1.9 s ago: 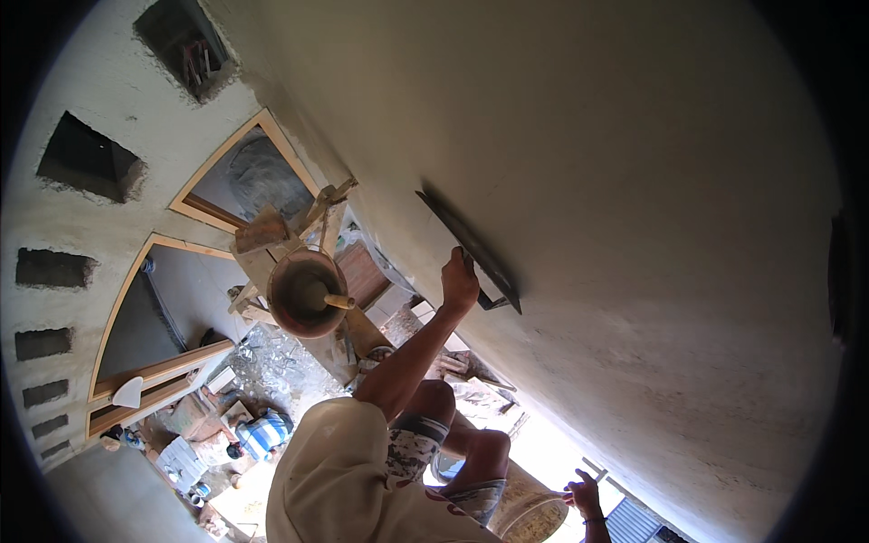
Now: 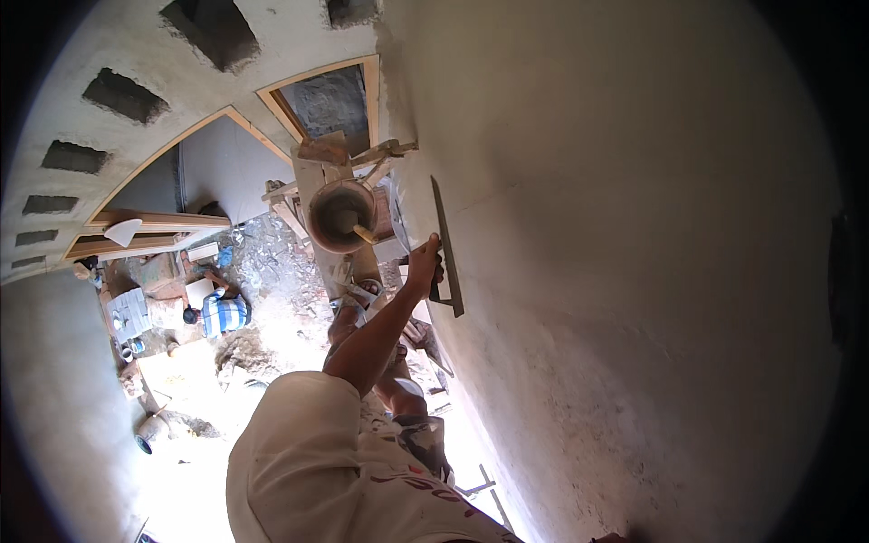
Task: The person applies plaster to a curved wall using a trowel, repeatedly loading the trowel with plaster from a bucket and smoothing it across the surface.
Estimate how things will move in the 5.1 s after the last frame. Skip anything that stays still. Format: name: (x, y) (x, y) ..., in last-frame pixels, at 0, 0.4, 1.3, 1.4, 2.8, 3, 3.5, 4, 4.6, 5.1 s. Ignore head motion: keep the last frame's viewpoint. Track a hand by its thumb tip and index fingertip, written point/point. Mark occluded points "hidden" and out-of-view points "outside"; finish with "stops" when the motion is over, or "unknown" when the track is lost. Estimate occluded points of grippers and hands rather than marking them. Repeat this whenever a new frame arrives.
rectangular steel finishing trowel: (445, 248) (439, 264) (501, 210) (514, 206) (448, 277) (446, 286) (474, 275) (625, 288) (743, 496) (779, 97)
left hand: (436, 235)/(444, 246) (434, 256)/(439, 264) (490, 195)/(498, 209) (503, 190)/(511, 206) (444, 270)/(449, 278) (441, 280)/(444, 288) (470, 270)/(472, 279) (618, 311)/(607, 304) (715, 508)/(724, 478) unknown

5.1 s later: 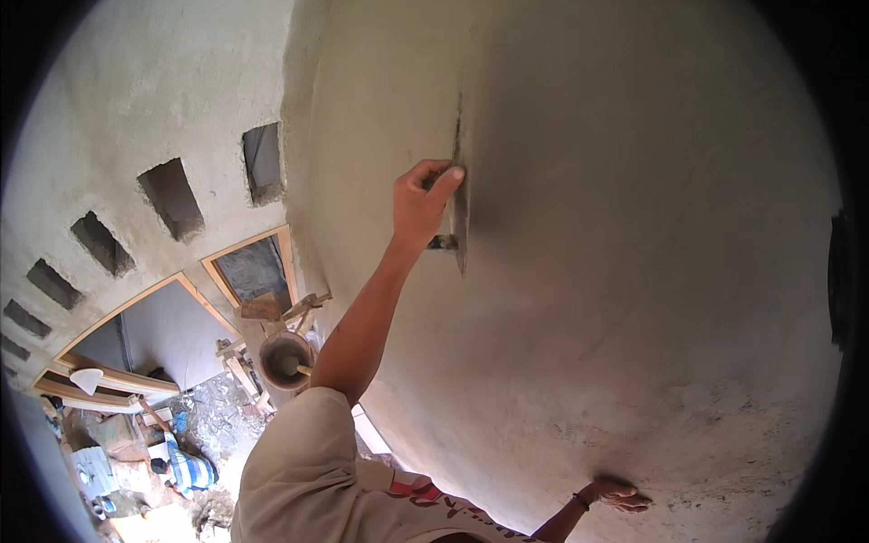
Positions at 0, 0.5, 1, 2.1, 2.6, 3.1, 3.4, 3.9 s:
rectangular steel finishing trowel: (460, 187) (604, 356) (493, 211) (497, 276) (634, 427) (454, 345) (613, 355) (630, 197)
left hand: (462, 174)/(460, 175) (569, 360)/(562, 336) (484, 210)/(482, 228) (492, 281)/(488, 289) (595, 437)/(592, 410) (444, 339)/(449, 350) (600, 383)/(584, 366) (621, 235)/(592, 194)

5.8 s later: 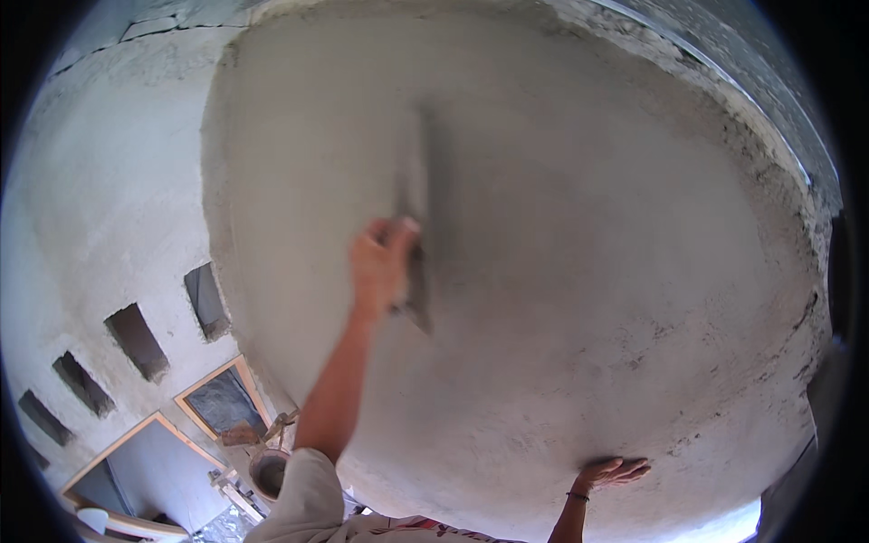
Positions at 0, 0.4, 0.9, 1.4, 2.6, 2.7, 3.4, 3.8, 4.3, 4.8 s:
rectangular steel finishing trowel: (414, 224) (579, 235) (557, 405) (668, 228) (469, 426) (433, 415) (516, 198) (568, 409) (472, 241) (504, 479)
left hand: (424, 221)/(411, 231) (562, 273)/(537, 254) (541, 429)/(537, 401) (657, 257)/(662, 228) (450, 438)/(443, 428) (430, 423)/(420, 417) (526, 193)/(500, 195) (568, 431)/(574, 413) (483, 247)/(462, 233) (500, 494)/(498, 481)

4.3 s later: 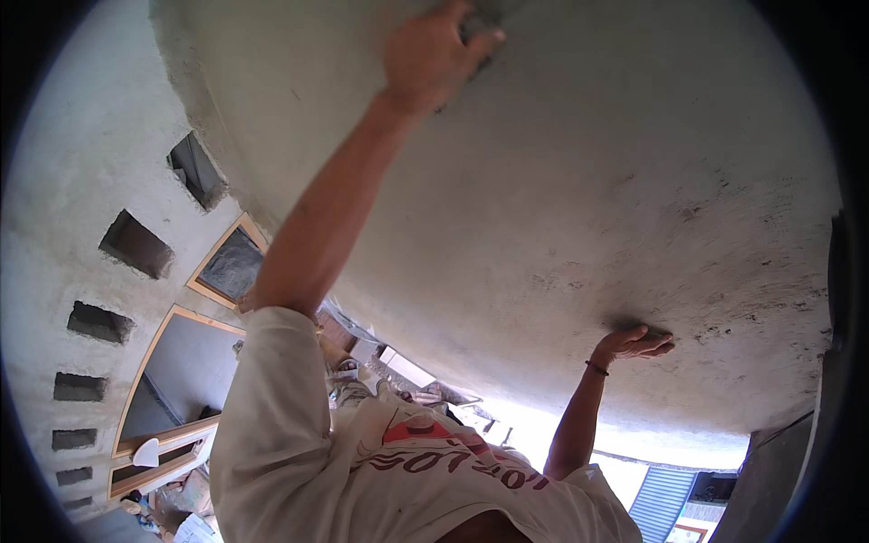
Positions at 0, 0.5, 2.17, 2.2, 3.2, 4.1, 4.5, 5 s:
rectangular steel finishing trowel: (482, 30) (519, 326) (296, 347) (290, 350) (266, 324) (275, 313) (280, 308) (284, 306)
wooden-handled mason's trowel: (304, 333) (304, 333) (304, 333) (304, 333) (302, 330) (310, 327) (311, 316) (308, 317)
left hand: (498, 37)/(468, 22) (514, 343)/(512, 327) (298, 349)/(298, 347) (293, 352)/(293, 349) (264, 326)/(267, 327) (271, 315)/(272, 314) (276, 309)/(276, 309) (279, 308)/(280, 309)
right hand: (645, 330)/(673, 336) (643, 329)/(672, 338) (428, 382)/(430, 377) (417, 381)/(420, 370) (314, 337)/(308, 329) (324, 331)/(312, 327) (321, 320)/(311, 316) (322, 322)/(311, 320)

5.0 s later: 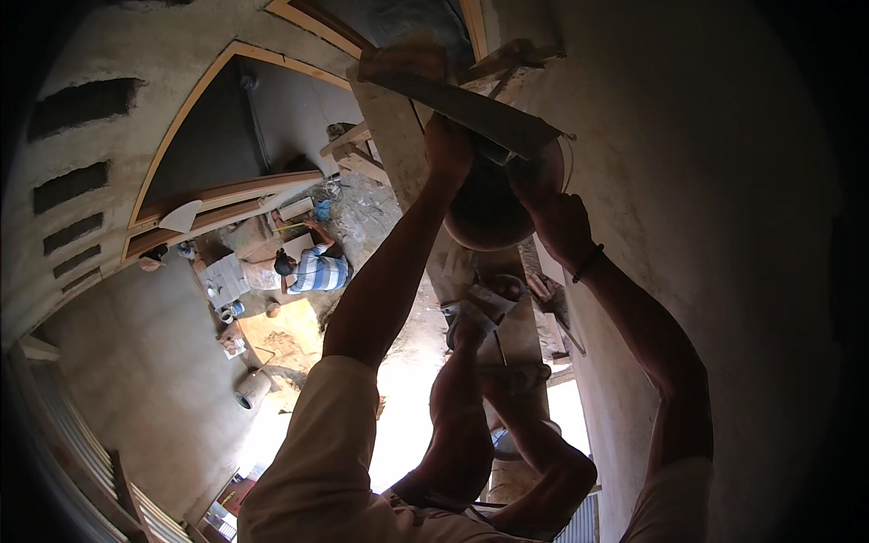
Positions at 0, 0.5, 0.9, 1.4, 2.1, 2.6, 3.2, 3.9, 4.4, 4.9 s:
rectangular steel finishing trowel: (468, 111) (472, 107) (487, 112) (508, 113) (522, 132) (434, 107) (340, 207) (434, 176) (443, 186) (412, 211)
wooden-handled mason's trowel: (516, 174) (530, 198) (530, 195) (545, 181) (543, 209) (504, 214) (469, 175) (467, 173) (480, 142) (479, 199)
left hand: (453, 110)/(456, 111) (461, 109)/(462, 109) (472, 109)/(471, 106) (503, 110)/(495, 109) (527, 138)/(520, 133) (446, 116)/(445, 112) (363, 218)/(335, 201) (463, 188)/(445, 169) (446, 202)/(430, 172) (391, 221)/(399, 197)
right hand: (538, 207)/(517, 184) (543, 218)/(527, 190) (537, 229)/(524, 202) (557, 205)/(544, 180) (564, 233)/(553, 204) (532, 246)/(519, 220) (520, 219)/(506, 189) (525, 249)/(513, 193) (525, 263)/(534, 203) (493, 226)/(492, 202)

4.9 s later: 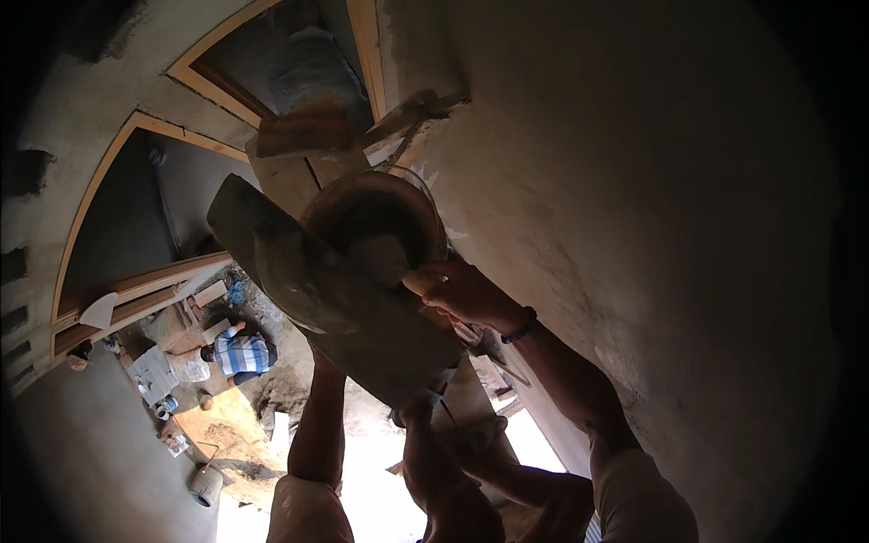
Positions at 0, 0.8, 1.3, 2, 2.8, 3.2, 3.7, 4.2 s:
rectangular steel finishing trowel: (333, 299) (529, 255) (543, 230) (817, 200) hidden hidden hidden (552, 281)
left hand: (312, 314)/(316, 284) (545, 284)/(532, 246) (552, 241)/(547, 228) (820, 212)/(805, 219) unknown
right hand: (424, 304)/(417, 276) (582, 426)/(591, 404) (589, 501)/(597, 488) unknown

